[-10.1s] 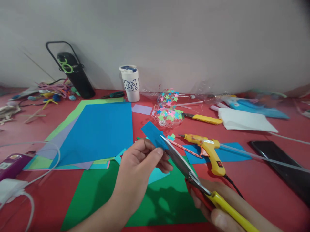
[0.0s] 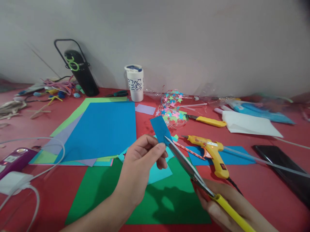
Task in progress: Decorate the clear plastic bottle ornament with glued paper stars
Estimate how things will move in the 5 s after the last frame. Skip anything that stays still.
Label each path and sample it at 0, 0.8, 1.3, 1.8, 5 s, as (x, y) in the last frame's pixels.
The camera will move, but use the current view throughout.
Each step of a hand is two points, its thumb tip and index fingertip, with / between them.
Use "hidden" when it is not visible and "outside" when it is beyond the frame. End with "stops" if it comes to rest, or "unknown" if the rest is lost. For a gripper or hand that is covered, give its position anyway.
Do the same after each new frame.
small blue paper piece: (161, 130) (163, 130) (165, 131) (168, 134) (165, 134)
left hand: (164, 142)/(159, 151) (165, 143)/(163, 149) (164, 144)/(158, 148) (166, 147)/(160, 149) (159, 138)/(159, 143)
right hand: (202, 200)/(206, 212) (200, 202)/(209, 211) (209, 204)/(211, 209) unknown

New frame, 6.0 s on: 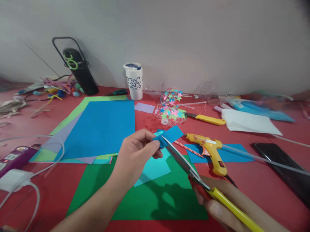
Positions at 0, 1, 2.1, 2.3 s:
scissors with yellow and red handles: hidden (197, 179) (207, 170) (205, 171)
small blue paper piece: (169, 137) (171, 139) (192, 185) (193, 184)
left hand: (160, 141)/(158, 145) (163, 143)/(160, 147) (194, 183)/(188, 185) (195, 182)/(191, 183)

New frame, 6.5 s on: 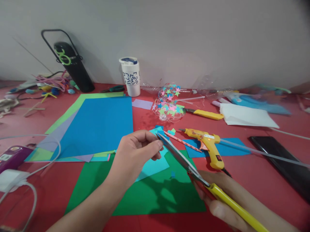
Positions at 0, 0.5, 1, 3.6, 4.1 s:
scissors with yellow and red handles: hidden (196, 174) (197, 172) hidden (200, 164)
small blue paper piece: (160, 138) (161, 137) (161, 137) (164, 141) (166, 143)
left hand: (163, 142)/(160, 146) (164, 140)/(161, 144) (163, 140)/(161, 141) (167, 144)/(161, 150) (170, 149)/(165, 151)

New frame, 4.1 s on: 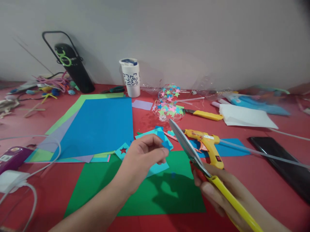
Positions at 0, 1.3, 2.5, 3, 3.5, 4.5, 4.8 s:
scissors with yellow and red handles: (200, 164) (219, 163) (194, 176) stops
small blue paper piece: (166, 144) (197, 178) (159, 135) (161, 137) stops
left hand: (169, 150)/(165, 152) (200, 183)/(193, 181) (156, 136)/(158, 140) (159, 139)/(160, 143) stops
right hand: (195, 180)/(205, 190) (195, 173)/(208, 195) (201, 209)/(196, 200) (204, 204)/(199, 202) (203, 203)/(201, 202) (198, 196)/(202, 203) (197, 193)/(201, 203)

